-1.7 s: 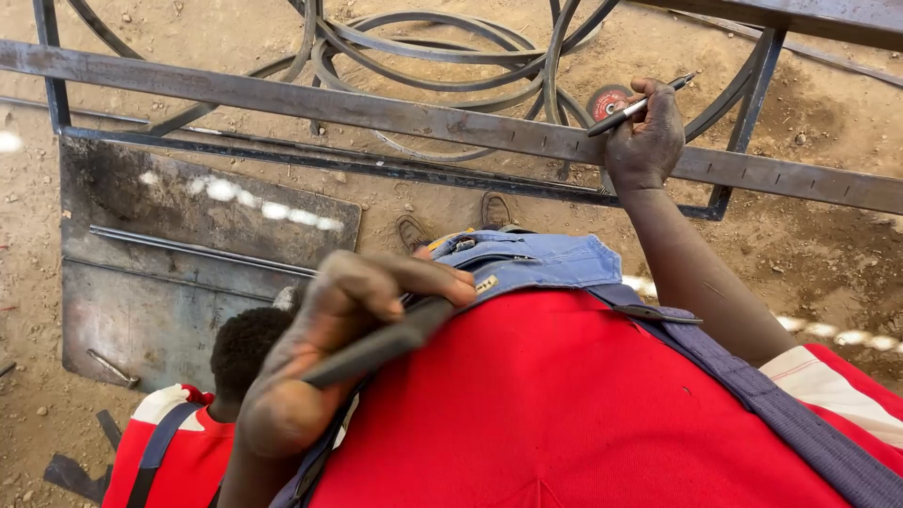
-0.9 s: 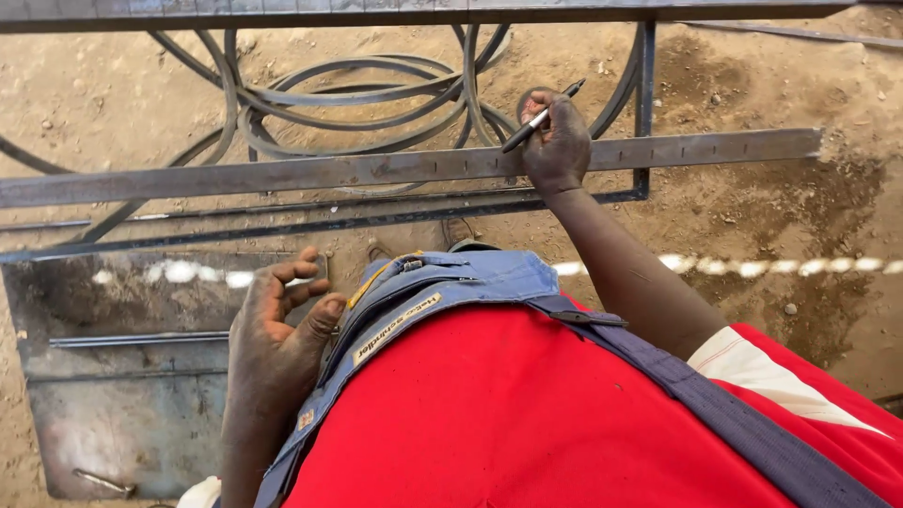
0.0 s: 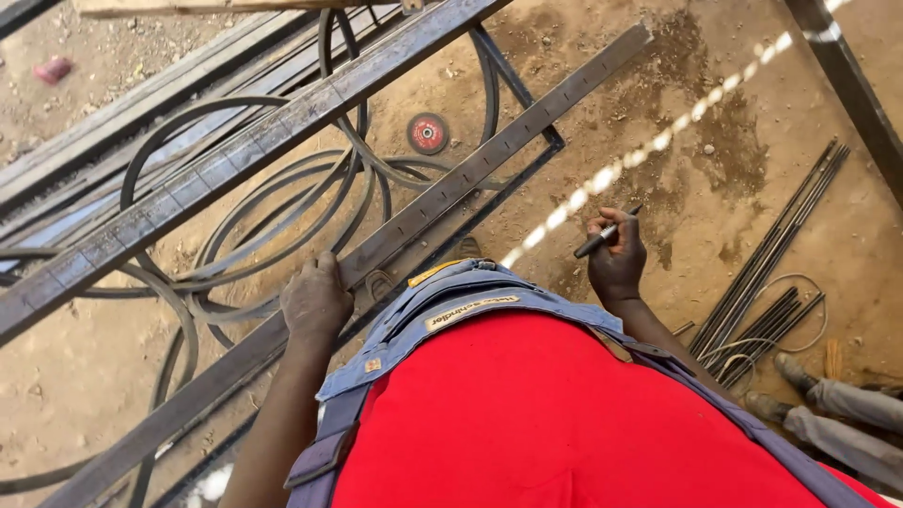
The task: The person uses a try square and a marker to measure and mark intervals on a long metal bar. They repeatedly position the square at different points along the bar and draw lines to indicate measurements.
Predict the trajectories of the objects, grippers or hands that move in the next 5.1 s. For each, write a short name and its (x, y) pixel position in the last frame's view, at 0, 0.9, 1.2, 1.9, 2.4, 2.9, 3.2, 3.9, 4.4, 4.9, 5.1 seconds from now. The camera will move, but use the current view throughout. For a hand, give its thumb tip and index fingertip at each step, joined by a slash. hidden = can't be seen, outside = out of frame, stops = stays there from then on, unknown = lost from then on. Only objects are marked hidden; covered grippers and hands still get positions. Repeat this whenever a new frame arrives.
black and white marker: (605, 234) (686, 139) (713, 169) (720, 144) (632, 117) (650, 94) (649, 106) (740, 72) (718, 61) (708, 44) (684, 33)
try square with yellow blade and black handle: hidden outside outside (583, 50) (608, 78) (603, 77) (606, 85) (610, 78) stops
left hand: (350, 290)/(332, 273) (395, 289)/(355, 258) (432, 6)/outside (590, 102)/(579, 93) (630, 122)/(618, 132) (581, 151)/(559, 123) (608, 78)/(571, 57) (617, 58)/(575, 47) (612, 54)/(579, 45) stops
right hand: (594, 222)/(605, 210) (670, 134)/(680, 118) (696, 166)/(709, 147) (701, 132)/(716, 118) (611, 116)/(622, 100) (634, 97)/(642, 81) (630, 109)/(637, 93) (740, 57)/(700, 67) (698, 64)/(698, 56) (704, 44)/(696, 37) (677, 38)/(677, 26)

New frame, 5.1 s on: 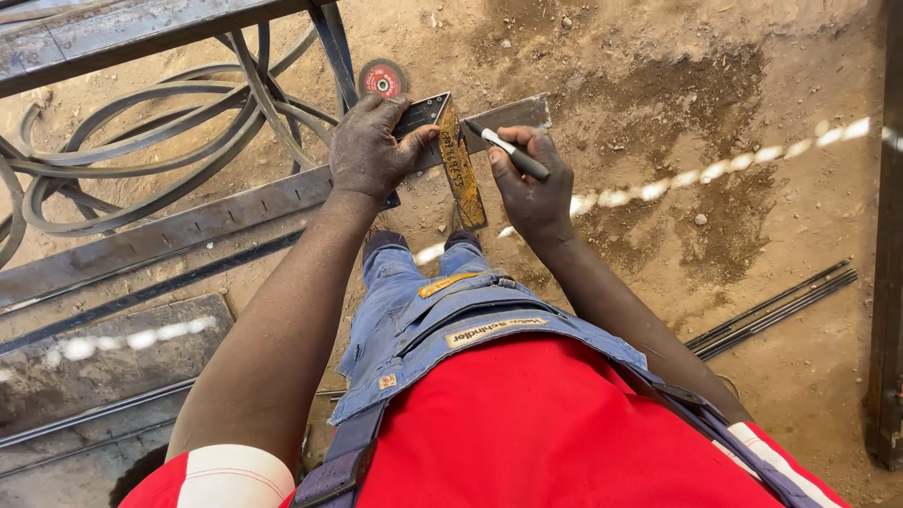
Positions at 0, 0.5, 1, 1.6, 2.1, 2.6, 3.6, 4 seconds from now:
black and white marker: (506, 148) (519, 197) (518, 204) (478, 181) (470, 187) (483, 207) (428, 181) (412, 177)
try square with yellow blade and black handle: (454, 148) (452, 151) (418, 166) (418, 165) (417, 166) (385, 179) stops
left hand: (439, 128)/(414, 99) (438, 131)/(412, 103) (403, 144)/(376, 110) (403, 144)/(377, 112) (402, 143)/(377, 113) (367, 155)/(348, 125) stops
right hand: (495, 151)/(500, 136) (509, 199)/(512, 193) (507, 208)/(509, 194) (480, 187)/(479, 175) (473, 192)/(472, 197) (484, 208)/(482, 197) (429, 194)/(429, 177) (411, 191)/(411, 175)

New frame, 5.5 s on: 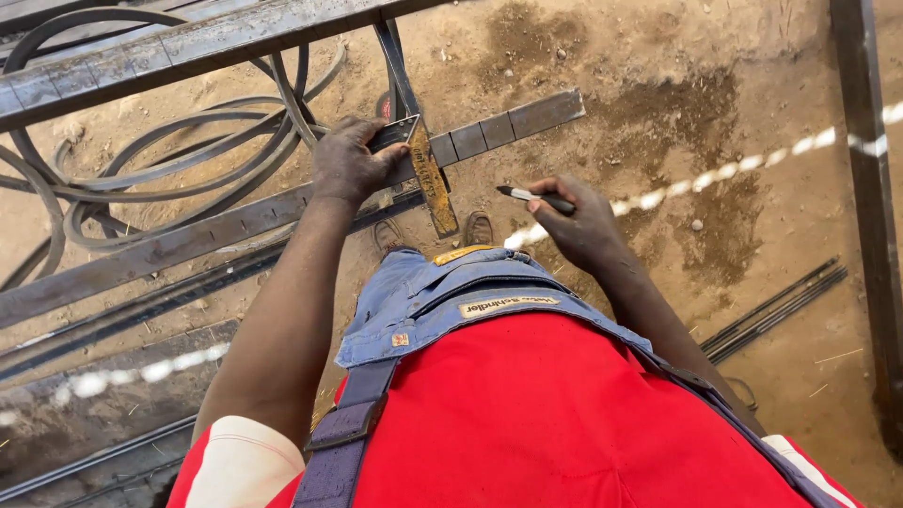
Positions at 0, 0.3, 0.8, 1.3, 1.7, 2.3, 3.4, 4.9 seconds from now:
black and white marker: (535, 199) (542, 218) (502, 183) (493, 180) (450, 157) (482, 206) (415, 169) (409, 208)
try square with yellow blade and black handle: (426, 165) (415, 169) (415, 169) (417, 170) (416, 167) (417, 170) (384, 180) (355, 193)
left hand: (405, 147)/(388, 123) (395, 151)/(377, 127) (397, 154)/(376, 130) (397, 153)/(376, 130) (397, 150)/(376, 127) (396, 152)/(377, 127) (364, 162)/(345, 139) (332, 171)/(313, 146)
right hand: (528, 210)/(529, 195) (539, 220)/(541, 208) (500, 194)/(504, 177) (492, 187)/(496, 170) (444, 163)/(446, 146) (482, 213)/(480, 199) (412, 177)/(413, 161) (408, 218)/(406, 199)

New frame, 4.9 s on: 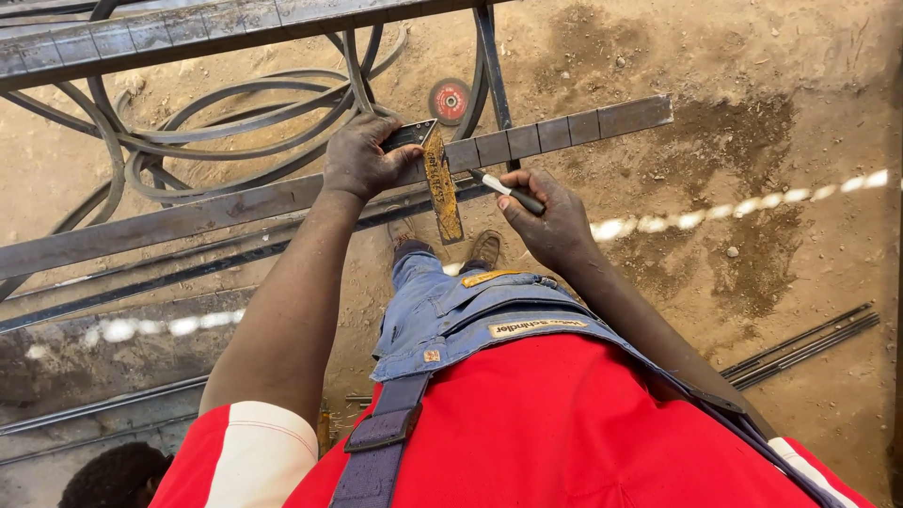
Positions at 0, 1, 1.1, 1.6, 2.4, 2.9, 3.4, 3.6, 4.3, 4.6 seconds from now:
black and white marker: (505, 190) (522, 213) (545, 214) (615, 270) (583, 280) (605, 231) (624, 197) (617, 200) (530, 241) (504, 236)
try square with yellow blade and black handle: (437, 171) (436, 168) (439, 167) (436, 165) (436, 169) (433, 171) (435, 176) (435, 173) (396, 180) (403, 181)
left hand: (421, 146)/(404, 119) (419, 145)/(402, 119) (420, 147)/(405, 118) (418, 144)/(401, 118) (421, 153)/(400, 132) (417, 149)/(393, 129) (420, 152)/(400, 129) (418, 153)/(399, 128) (377, 158)/(361, 130) (386, 160)/(370, 133)
right hand: (503, 200)/(504, 182) (521, 222)/(522, 204) (542, 222)/(544, 205) (615, 274)/(621, 264) (578, 286)/(592, 276) (602, 240)/(611, 229) (626, 203)/(633, 194) (620, 205)/(624, 197) (529, 250)/(537, 235) (502, 246)/(511, 231)

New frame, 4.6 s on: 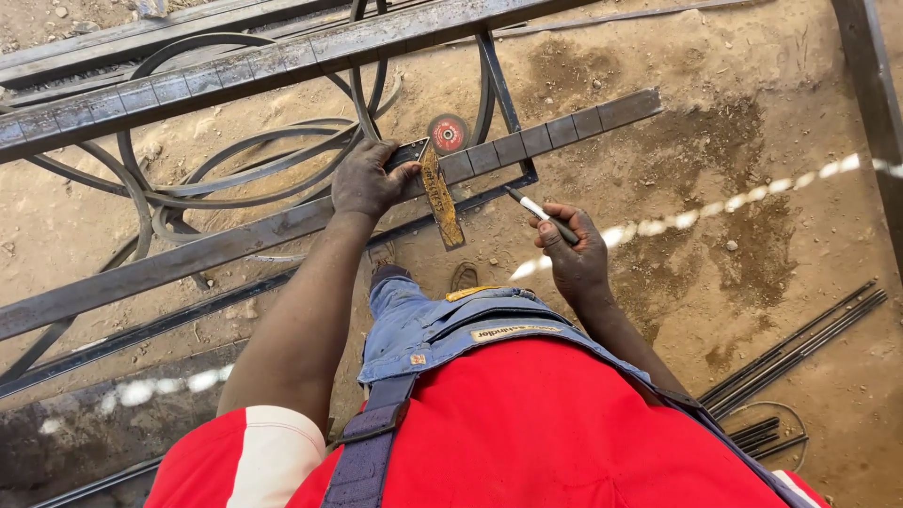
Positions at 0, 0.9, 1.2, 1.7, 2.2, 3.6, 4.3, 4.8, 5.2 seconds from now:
black and white marker: (542, 214) (476, 173) (469, 168) (553, 170) (634, 147) (612, 158) (610, 158) (586, 164) (555, 174)
right hand: (542, 223)/(547, 210) (475, 183)/(477, 170) (472, 176)/(471, 165) (555, 181)/(558, 167) (632, 157)/(639, 146) (610, 166)/(615, 155) (609, 165)/(615, 155) (587, 171)/(591, 160) (557, 182)/(559, 170)

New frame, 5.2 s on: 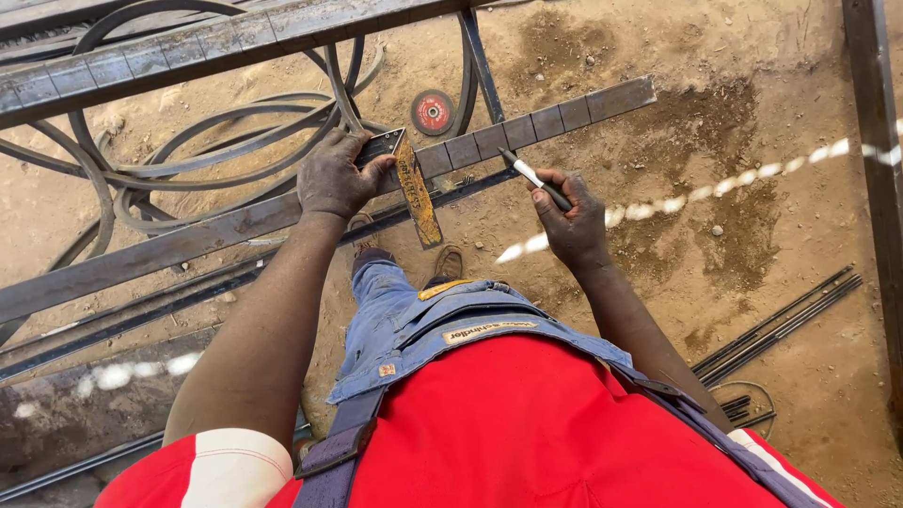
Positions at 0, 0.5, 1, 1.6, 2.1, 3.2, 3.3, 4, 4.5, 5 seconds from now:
black and white marker: (535, 179) (495, 194) (504, 187) (592, 162) (561, 169) (484, 201) (476, 203) (462, 204) (445, 199) (414, 176)
try square with yellow blade and black handle: (411, 179) (410, 180) (409, 180) (412, 180) (410, 180) (407, 181) (408, 182) (382, 190) stops
left hand: (393, 157)/(373, 134) (392, 159)/(373, 137) (394, 156)/(374, 134) (393, 158)/(375, 132) (394, 155)/(373, 132) (388, 159)/(370, 136) (389, 159)/(371, 135) (360, 165)/(344, 142) stops
right hand: (537, 188)/(539, 175) (499, 202)/(499, 187) (505, 197)/(509, 180) (590, 170)/(596, 159) (561, 177)/(565, 166) (488, 209)/(487, 193) (479, 211)/(479, 195) (466, 213)/(467, 196) (448, 209)/(449, 192) (415, 185)/(414, 170)

